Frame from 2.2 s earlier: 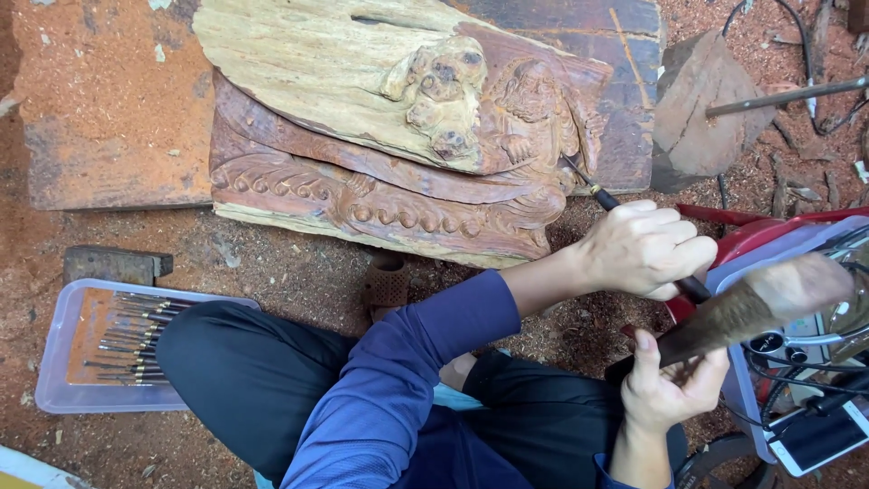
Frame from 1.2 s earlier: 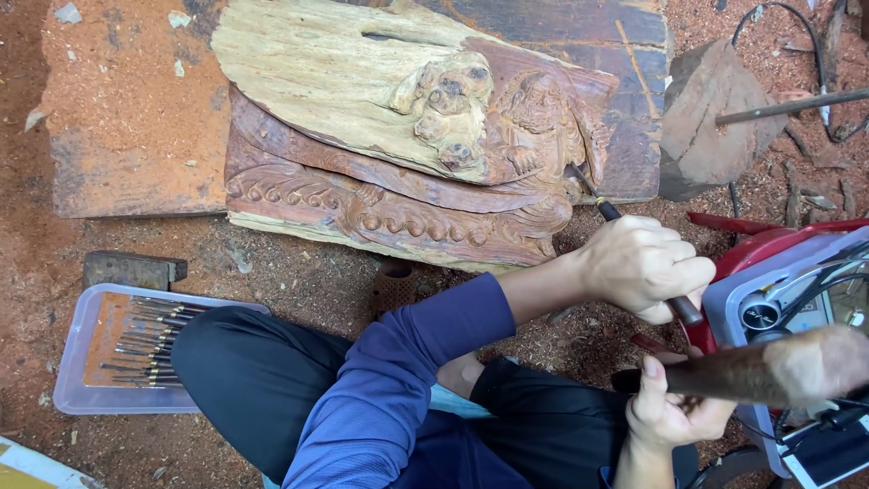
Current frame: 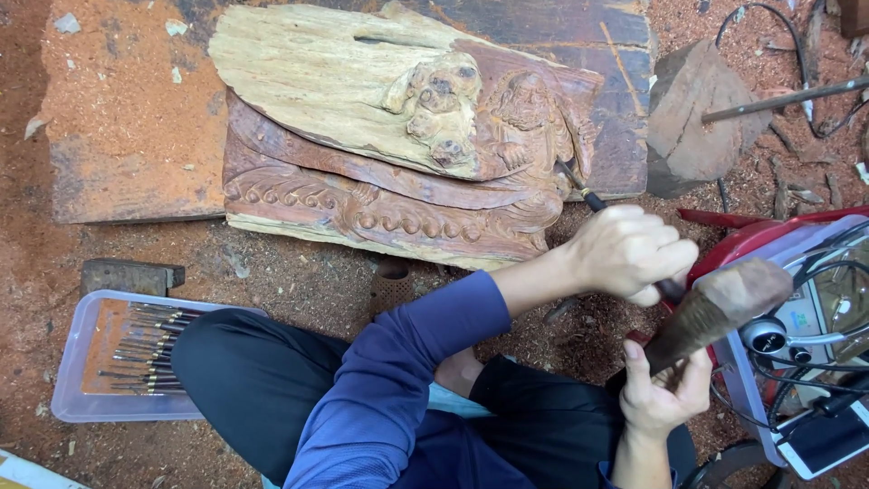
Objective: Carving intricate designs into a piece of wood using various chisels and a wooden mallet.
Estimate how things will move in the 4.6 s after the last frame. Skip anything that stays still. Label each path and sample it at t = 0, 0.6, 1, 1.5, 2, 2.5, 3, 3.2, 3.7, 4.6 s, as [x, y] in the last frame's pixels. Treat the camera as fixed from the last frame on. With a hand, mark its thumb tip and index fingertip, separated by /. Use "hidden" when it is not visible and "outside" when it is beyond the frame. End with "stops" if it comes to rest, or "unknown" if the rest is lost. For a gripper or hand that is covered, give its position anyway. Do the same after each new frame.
dark-handled carving chisel: [618, 228] [609, 250] [609, 241] [617, 232] [509, 373] [432, 474] outside [503, 388] [533, 259] [517, 219]
wooden mallet: [706, 319] [726, 358] [734, 363] [702, 334] [696, 364] [615, 344] [616, 338] [614, 340] [622, 334] [592, 325]
left hand: [673, 272]/[669, 263] [695, 315]/[644, 295] [695, 301]/[642, 287] [708, 270]/[662, 268] outside outside outside [500, 403]/[513, 394] [543, 274]/[539, 276] [528, 226]/[538, 219]
right hand: [632, 347]/[676, 343] [644, 354]/[696, 336] [643, 358]/[696, 339] [627, 345]/[660, 344] [641, 375]/[656, 344] [577, 358]/[588, 335] [576, 354]/[588, 330] [578, 356]/[588, 328] [581, 350]/[586, 326] [557, 343]/[565, 320]

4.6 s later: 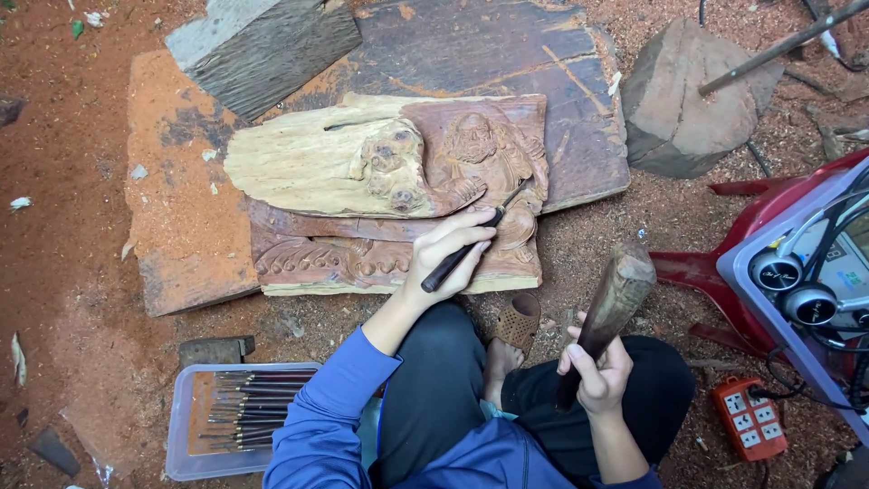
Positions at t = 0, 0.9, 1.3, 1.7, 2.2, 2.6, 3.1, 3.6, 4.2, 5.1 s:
dark-handled carving chisel: [475, 236] [490, 240] [502, 246] [499, 245] [504, 247] [503, 240] [503, 248] stops
wooden mallet: [606, 321] [560, 340] [490, 351] [485, 343] [507, 349] [521, 345] [523, 357] [513, 370] [517, 345] [515, 370]
left hand: [487, 241]/[494, 233] [493, 246]/[505, 244] [507, 257]/[514, 249] [504, 257]/[512, 249] [510, 256]/[515, 252] [505, 252]/[516, 251] [507, 255]/[514, 256] [506, 257]/[513, 258] [505, 261]/[515, 262] [513, 257]/[516, 261]
right hand: [572, 345]/[578, 320] [545, 373]/[558, 344] [498, 368]/[525, 343] [493, 367]/[520, 343] [512, 369]/[539, 342] [519, 368]/[548, 343] [519, 380]/[548, 355] [518, 386]/[543, 360] [528, 362]/[548, 350] [523, 382]/[545, 357]

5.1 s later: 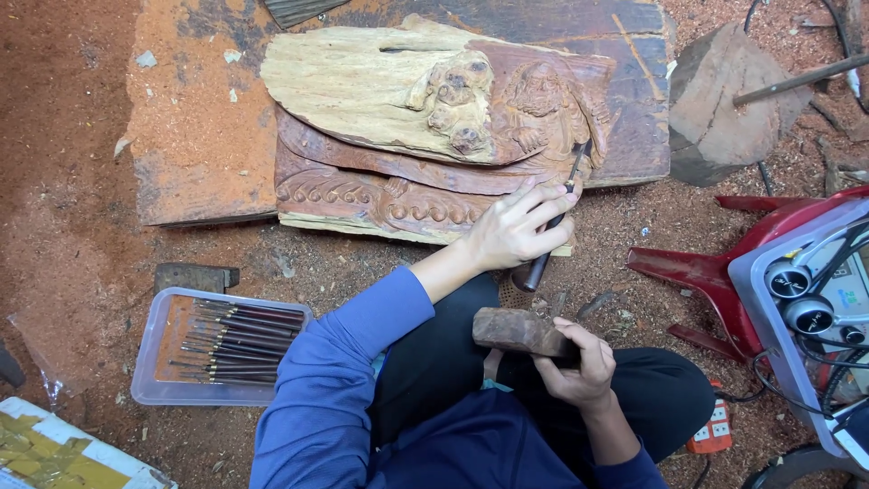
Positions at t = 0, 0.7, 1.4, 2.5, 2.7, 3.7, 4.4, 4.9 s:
dark-handled carving chisel: [557, 215] [566, 216] [527, 258] [452, 240] [445, 234] [438, 230] [447, 227] [458, 225]
wooden mallet: [530, 337] [538, 318] [567, 337] [402, 339] [402, 339] [377, 415] [389, 354] [420, 355]
left hand: [564, 221]/[565, 226] [570, 227]/[578, 228] [534, 261]/[548, 255] [459, 242]/[470, 236] [457, 236]/[467, 234] [448, 234]/[456, 229] [458, 229]/[465, 225] [467, 234]/[474, 229]
right hand: [535, 349]/[563, 327] [545, 332]/[573, 323] [530, 366]/[550, 332] [424, 400]/[438, 352] [422, 397]/[439, 351] [413, 440]/[422, 392] [414, 404]/[433, 349] [442, 408]/[460, 356]

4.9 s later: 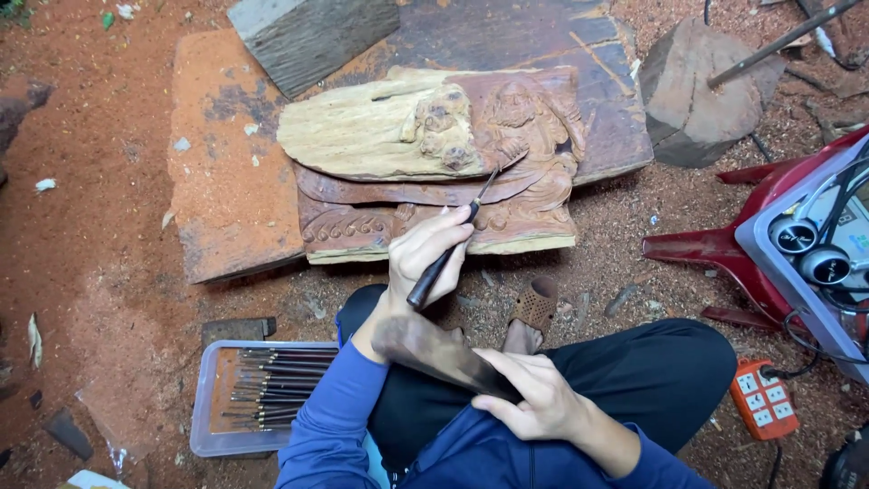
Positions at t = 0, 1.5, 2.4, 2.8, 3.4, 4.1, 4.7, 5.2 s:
dark-handled carving chisel: [458, 234] [459, 249] [482, 242] [480, 243] [480, 241] [479, 239] [479, 241] [465, 286]
wooden mallet: [445, 359] [602, 338] [472, 357] [473, 337] [462, 364] [468, 356] [477, 337] [486, 383]
left hand: [467, 240]/[472, 234] [467, 253]/[475, 244] [491, 245]/[496, 234] [504, 241]/[508, 225] [497, 238]/[504, 223] [494, 245]/[499, 229] [498, 250]/[500, 229] [490, 276]/[496, 266]
right hand: [474, 406]/[481, 354] [594, 384]/[614, 380] [524, 357]/[530, 353] [523, 359]/[527, 349] [515, 357]/[526, 351] [525, 354]/[530, 351] [533, 350]/[537, 345] [536, 381]/[536, 373]

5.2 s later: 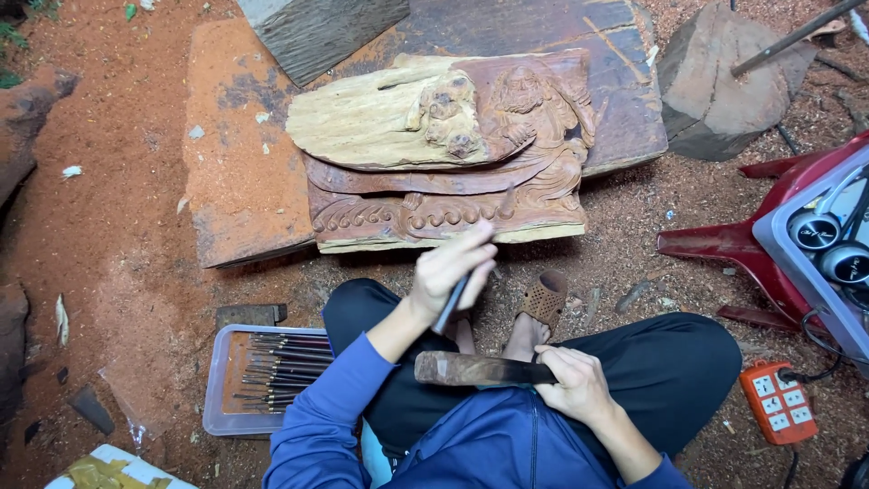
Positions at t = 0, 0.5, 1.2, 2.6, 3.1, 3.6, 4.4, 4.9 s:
dark-handled carving chisel: [466, 272] [455, 233] [444, 223] [463, 222] [471, 222] [479, 221] stops
wooden mallet: [489, 371] [474, 366] [421, 325] [415, 347] [427, 349] [455, 349] stops
left hand: [491, 262]/[497, 251] [463, 240]/[473, 233] [448, 230]/[461, 225] [468, 237]/[481, 226] [476, 232]/[489, 222] [485, 231]/[496, 218] stops
right hand: [539, 370]/[539, 362] [521, 372]/[525, 363] [460, 358]/[470, 345] [472, 348]/[475, 342] [480, 358]/[481, 336] [508, 366]/[514, 344] [511, 366]/[508, 346] [516, 366]/[518, 352]

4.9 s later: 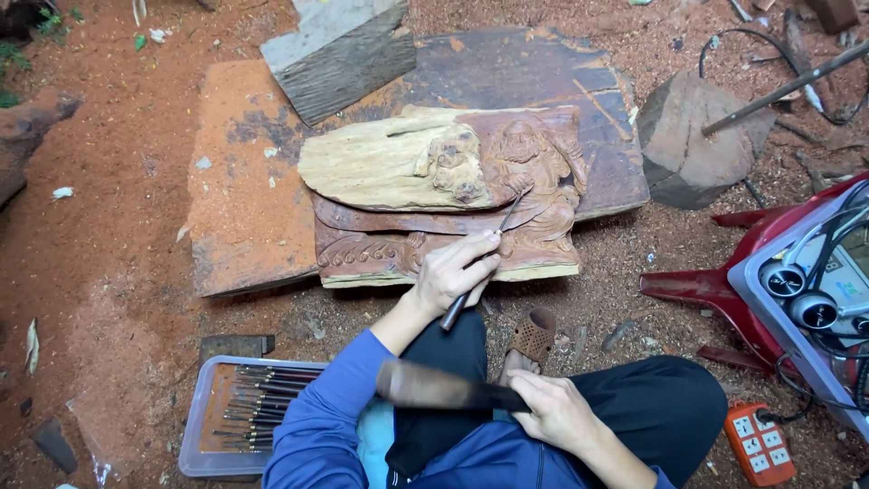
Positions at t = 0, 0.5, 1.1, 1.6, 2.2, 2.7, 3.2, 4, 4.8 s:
dark-handled carving chisel: [482, 261] [489, 261] [492, 258] [486, 257] [491, 254] [481, 280] [474, 269] [483, 261] [484, 269]
wooden mallet: [455, 391] [469, 380] [473, 389] [474, 371] [479, 380] [472, 401] [458, 385] [465, 365] [460, 390]
left hand: [490, 266]/[498, 258] [494, 264]/[504, 258] [499, 261]/[508, 253] [496, 255]/[504, 251] [501, 257]/[506, 251] [494, 280]/[499, 275] [484, 272]/[488, 268] [491, 269]/[492, 251] [499, 271]/[498, 263]
right hand: [511, 403]/[513, 390] [518, 406]/[517, 378] [528, 407]/[524, 382] [525, 405]/[523, 383] [518, 408]/[526, 379] [506, 432]/[513, 404] [513, 414]/[508, 393] [502, 399]/[512, 381] [518, 400]/[516, 379]

